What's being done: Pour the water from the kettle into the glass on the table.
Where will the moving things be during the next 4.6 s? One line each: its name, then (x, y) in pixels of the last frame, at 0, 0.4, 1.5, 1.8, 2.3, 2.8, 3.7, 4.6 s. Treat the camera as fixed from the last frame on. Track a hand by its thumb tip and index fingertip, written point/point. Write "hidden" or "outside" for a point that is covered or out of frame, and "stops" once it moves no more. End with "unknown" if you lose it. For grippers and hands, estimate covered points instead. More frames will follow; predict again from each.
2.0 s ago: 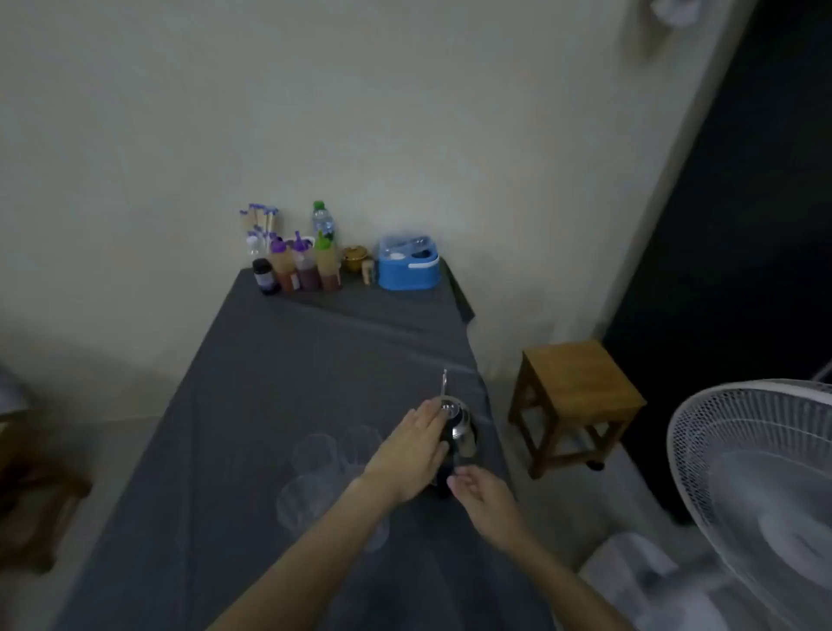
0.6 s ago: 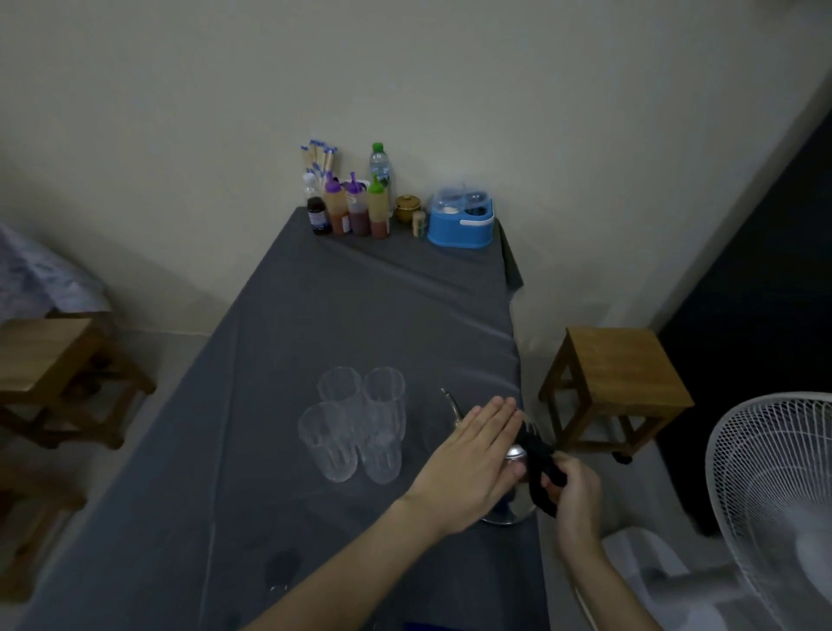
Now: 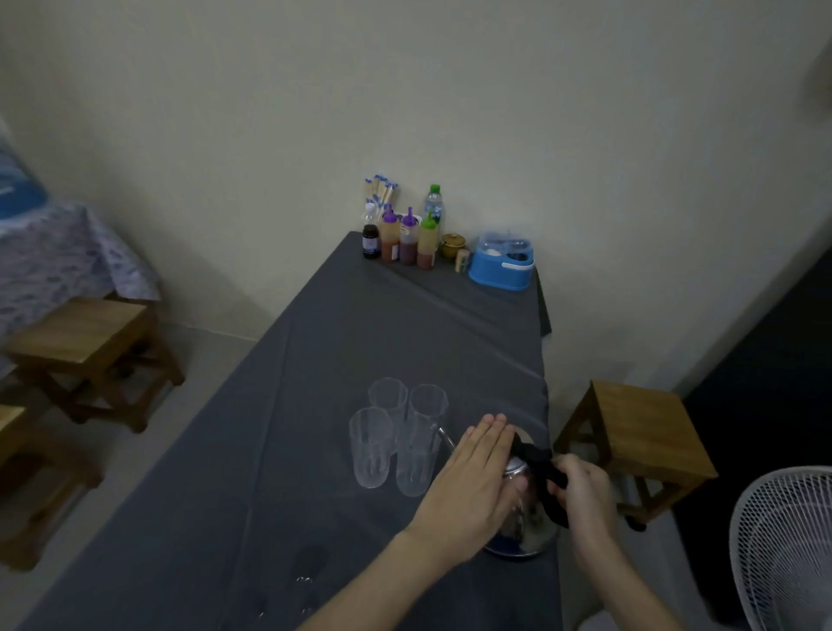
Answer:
steel kettle with black handle: (523, 501) (525, 496) (531, 481) (531, 481) (536, 481) (543, 478) (544, 488) (477, 512)
left hand: (523, 474)/(511, 421) (515, 480)/(501, 421) (515, 458)/(498, 402) (515, 459)/(497, 403) (520, 460)/(499, 402) (521, 463)/(498, 403) (521, 467)/(501, 402) (461, 487)/(475, 415)
right hand: (552, 459)/(538, 471) (551, 450)/(544, 476) (553, 426)/(544, 452) (551, 423)/(541, 451) (554, 423)/(547, 455) (553, 416)/(556, 455) (560, 425)/(553, 463) (519, 471)/(499, 492)

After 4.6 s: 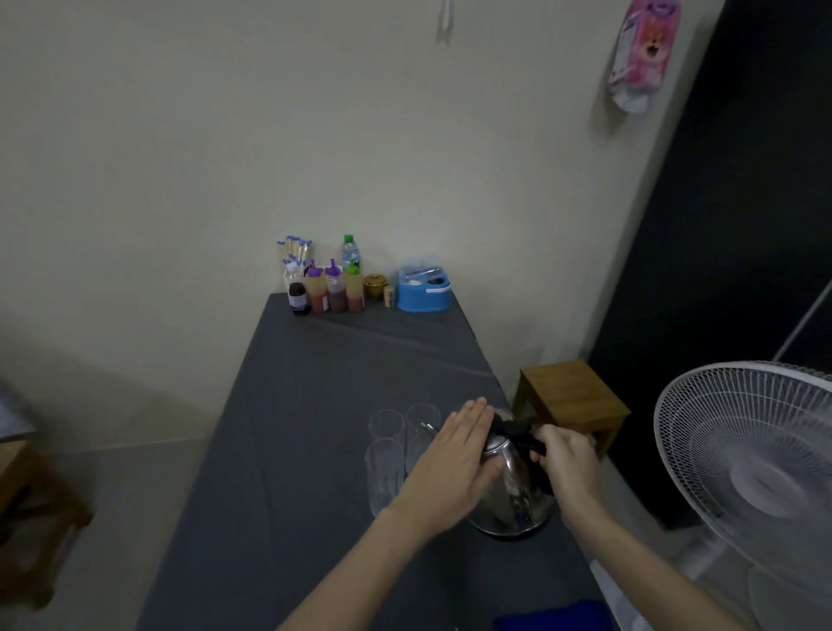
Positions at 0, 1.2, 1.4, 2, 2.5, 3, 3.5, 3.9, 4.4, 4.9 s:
steel kettle with black handle: (511, 480) (476, 453) (475, 454) (480, 453) (479, 454) (482, 460) (485, 465) (494, 439) (503, 419) (505, 410)
left hand: (505, 455)/(491, 400) (441, 440)/(420, 398) (439, 442)/(420, 400) (443, 443)/(421, 398) (442, 440)/(423, 395) (451, 441)/(431, 395) (471, 429)/(462, 388) (476, 408)/(471, 368) (482, 394)/(459, 363) (475, 392)/(450, 361)
right hand: (535, 431)/(526, 454) (464, 390)/(480, 420) (465, 391)/(481, 424) (463, 390)/(485, 418) (466, 394)/(483, 424) (478, 401)/(490, 430) (509, 410)/(507, 438) (515, 390)/(507, 415) (495, 371)/(502, 397) (485, 361)/(503, 382)

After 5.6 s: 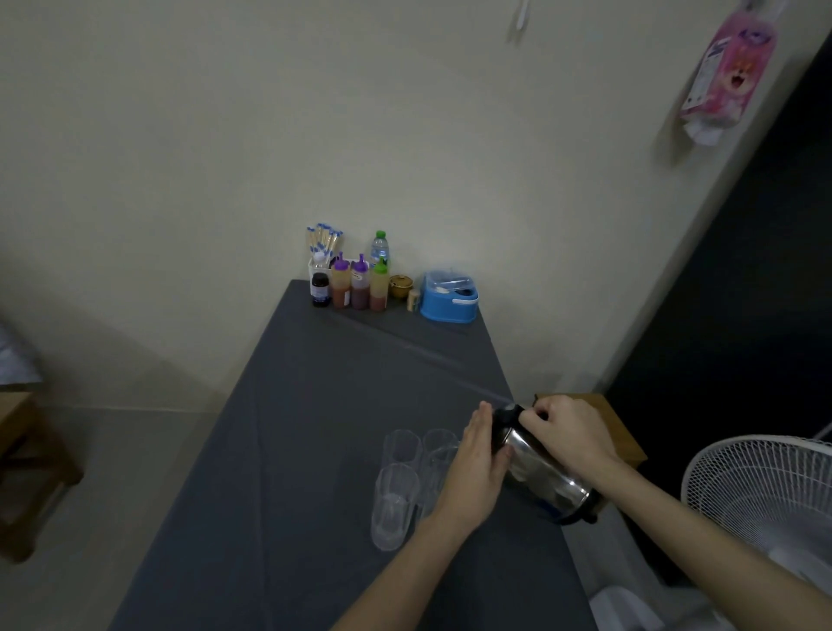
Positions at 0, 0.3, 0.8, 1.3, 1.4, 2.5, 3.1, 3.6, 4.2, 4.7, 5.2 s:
steel kettle with black handle: (543, 468) (543, 466) (545, 461) (542, 462) (543, 467) (498, 450) (490, 443) (485, 433) (482, 423) (484, 431) (513, 457)
left hand: (509, 445)/(484, 401) (510, 444)/(484, 399) (518, 436)/(484, 395) (512, 443)/(484, 396) (516, 445)/(489, 398) (467, 429)/(442, 387) (454, 436)/(423, 393) (453, 431)/(417, 393) (447, 432)/(406, 395) (452, 431)/(412, 392) (494, 434)/(472, 386)
right hand: (523, 407)/(541, 435) (521, 406)/(541, 434) (524, 403)/(541, 431) (525, 406)/(540, 434) (531, 413)/(539, 443) (479, 393)/(495, 419) (462, 390)/(475, 411) (457, 388)/(474, 407) (447, 392)/(470, 411) (457, 390)/(474, 412) (520, 408)/(524, 435)

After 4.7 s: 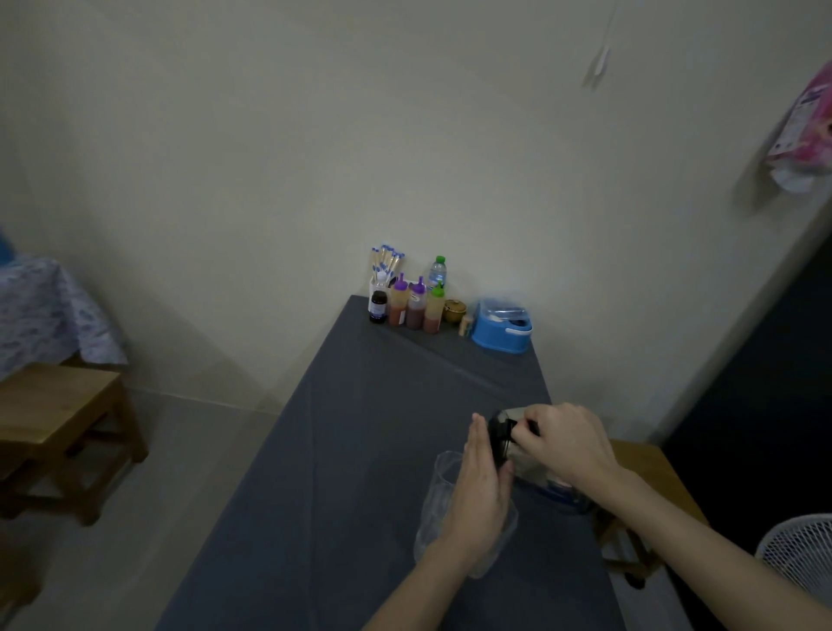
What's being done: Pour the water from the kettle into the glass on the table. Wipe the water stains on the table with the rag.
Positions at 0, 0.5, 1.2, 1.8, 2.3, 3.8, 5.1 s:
steel kettle with black handle: (543, 463) (571, 495) (582, 534) (577, 533) (572, 529) stops
left hand: (512, 458)/(475, 414) (558, 467)/(533, 416) (585, 496)/(588, 459) (581, 539)/(592, 494) outside/(594, 598) outside outside
right hand: (521, 418)/(537, 442) (582, 444)/(585, 473) (618, 506)/(614, 515) (615, 542)/(618, 550) outside outside outside

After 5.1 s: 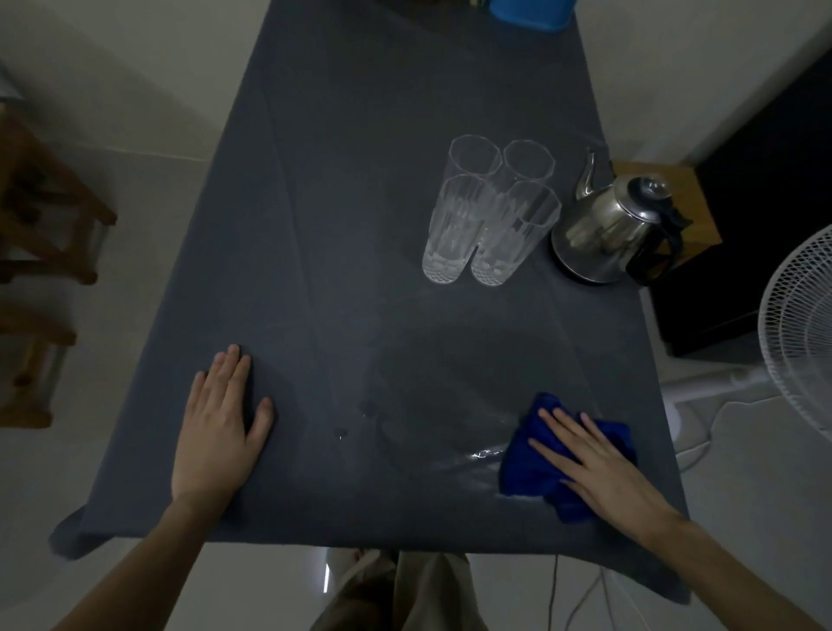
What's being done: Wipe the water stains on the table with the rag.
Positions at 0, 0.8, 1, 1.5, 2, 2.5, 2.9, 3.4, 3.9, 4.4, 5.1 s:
blue rag: (564, 458) (398, 448) (390, 414) (403, 336) (368, 426) (481, 459) (599, 433) (414, 434) (479, 469) (567, 451) (616, 485)
left hand: (270, 397)/(246, 356) (267, 395)/(244, 355) (266, 396)/(244, 357) (266, 392)/(243, 352) (247, 394)/(243, 357) stops
right hand: (558, 473)/(531, 428) (332, 466)/(339, 406) (329, 414)/(333, 365) (350, 318)/(354, 285) (315, 435)/(308, 390) (466, 489)/(439, 440) (582, 415)/(591, 386) (376, 422)/(387, 389) (470, 498)/(457, 440) (541, 442)/(546, 419) (602, 488)/(598, 458)

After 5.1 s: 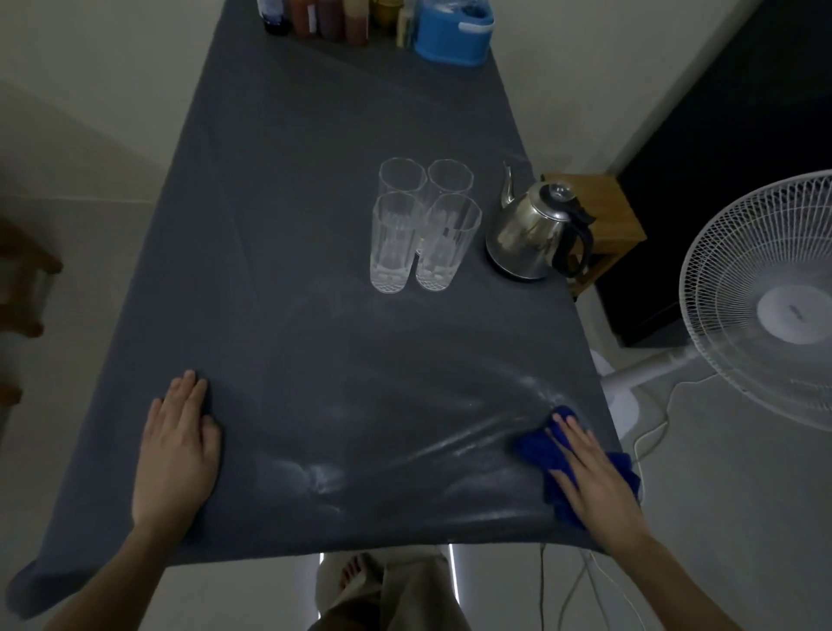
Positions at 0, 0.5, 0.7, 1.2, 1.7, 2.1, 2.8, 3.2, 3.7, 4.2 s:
blue rag: (576, 466) (398, 492) (471, 476) (472, 478) (328, 500) (519, 420) (356, 456) (555, 425) (394, 457) (560, 445)
right hand: (550, 460)/(547, 435) (369, 516)/(372, 495) (465, 503)/(444, 456) (457, 523)/(430, 464) (312, 531)/(276, 498) (499, 427)/(492, 388) (334, 479)/(324, 438) (541, 434)/(538, 401) (366, 477)/(366, 447) (545, 455)/(539, 416)

